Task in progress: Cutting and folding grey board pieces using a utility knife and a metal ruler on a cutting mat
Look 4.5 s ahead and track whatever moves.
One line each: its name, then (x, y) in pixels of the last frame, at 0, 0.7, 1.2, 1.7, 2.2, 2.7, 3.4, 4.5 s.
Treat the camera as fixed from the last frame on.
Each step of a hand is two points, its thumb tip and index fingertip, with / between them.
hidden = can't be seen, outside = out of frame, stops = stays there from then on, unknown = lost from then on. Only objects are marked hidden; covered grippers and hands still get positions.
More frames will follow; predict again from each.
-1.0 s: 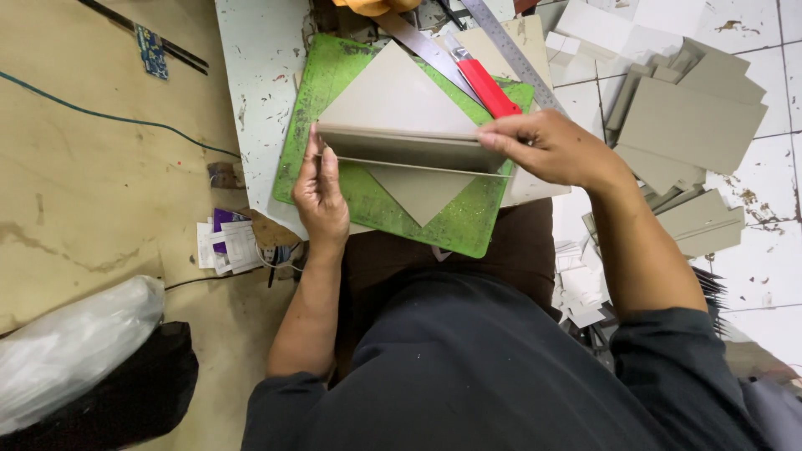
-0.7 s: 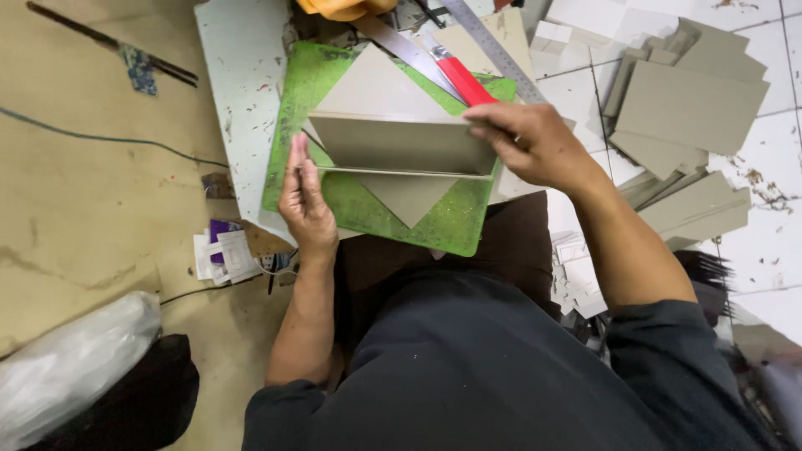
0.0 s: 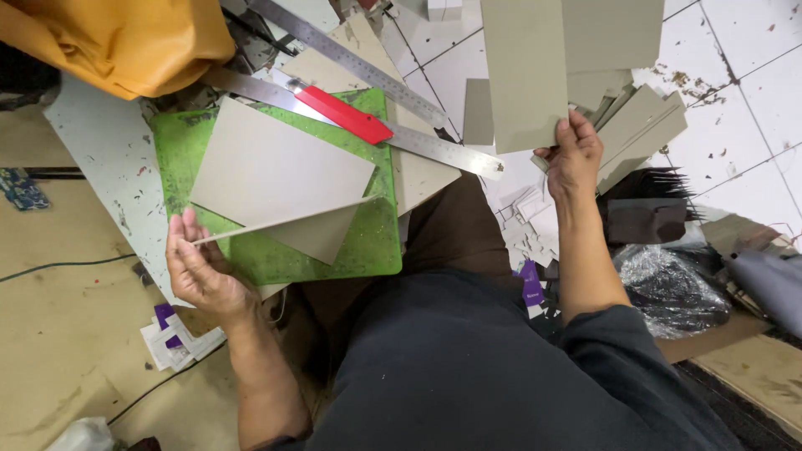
narrow grey board strip: (526, 71) (533, 70) (511, 78) (460, 104) hidden hidden hidden hidden
narrow grey board strip: (286, 223) (280, 224) (279, 223) (275, 212) (291, 210) (260, 234) (262, 242) (269, 251)
large grey board sheets: (282, 175) (282, 175) (282, 175) (282, 175) (294, 172) (254, 203) (260, 223) (281, 229)
left hand: (178, 249)/(170, 222) (172, 249)/(167, 221) (170, 250)/(166, 222) (171, 203)/(184, 204) (241, 151)/(205, 140) (186, 256)/(162, 243) (209, 272)/(185, 267) (227, 272)/(209, 271)
right hand: (567, 120)/(566, 112) (565, 114)/(566, 107) (566, 96)/(570, 98) (533, 125)/(529, 118) (362, 246)/(354, 220) (353, 218)/(346, 188) (331, 213)/(315, 182) (335, 224)/(319, 195)

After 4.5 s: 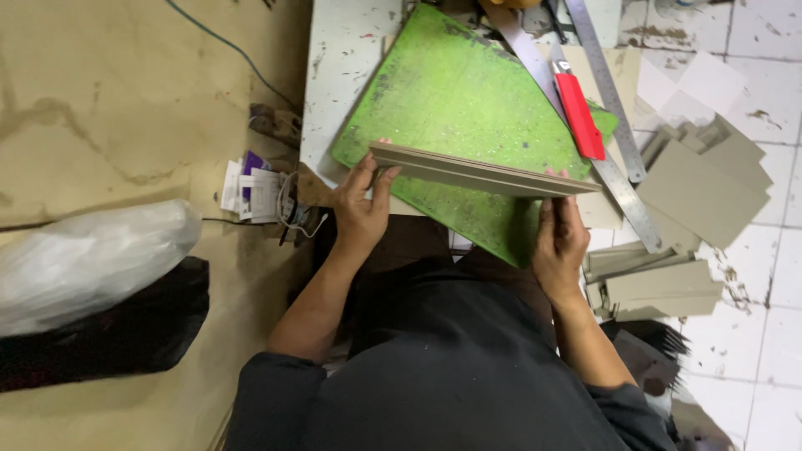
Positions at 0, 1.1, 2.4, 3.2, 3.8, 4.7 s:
narrow grey board strip: (464, 183) (472, 189) (466, 187) (468, 187) (444, 183) hidden
large grey board sheets: (479, 172) (475, 186) (472, 183) (474, 183) (471, 154) (454, 151)
left hand: (400, 174)/(388, 162) (392, 174)/(389, 157) (384, 174)/(382, 163) (389, 170)/(386, 156) (381, 145)/(382, 129) (419, 100)/(420, 85)
right hand: (548, 201)/(562, 170) (546, 211)/(558, 185) (541, 212)/(543, 190) (544, 211)/(548, 187) (509, 240)/(505, 247) (479, 253)/(464, 242)

